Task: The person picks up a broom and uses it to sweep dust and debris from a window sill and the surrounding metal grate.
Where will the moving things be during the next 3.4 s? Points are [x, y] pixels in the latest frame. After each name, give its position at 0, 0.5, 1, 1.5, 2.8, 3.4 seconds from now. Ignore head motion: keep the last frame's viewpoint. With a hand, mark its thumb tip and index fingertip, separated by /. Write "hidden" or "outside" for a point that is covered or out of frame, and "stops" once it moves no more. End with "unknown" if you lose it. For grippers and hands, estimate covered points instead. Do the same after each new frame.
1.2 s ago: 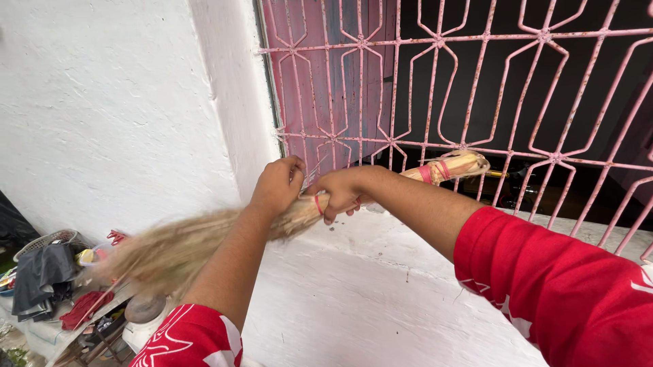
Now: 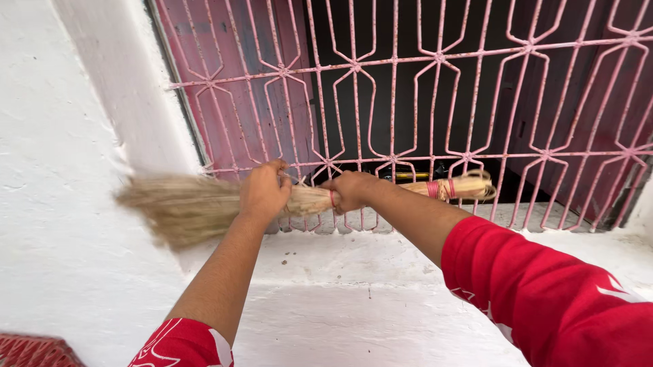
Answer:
straw broom with pink bindings: [306, 200] [375, 214] outside outside outside outside
left hand: [283, 179]/[283, 167] [344, 186]/[348, 175] [441, 189]/[449, 181] [506, 170]/[516, 156] outside outside
right hand: [332, 216]/[317, 186] [393, 231]/[377, 202] outside outside outside outside

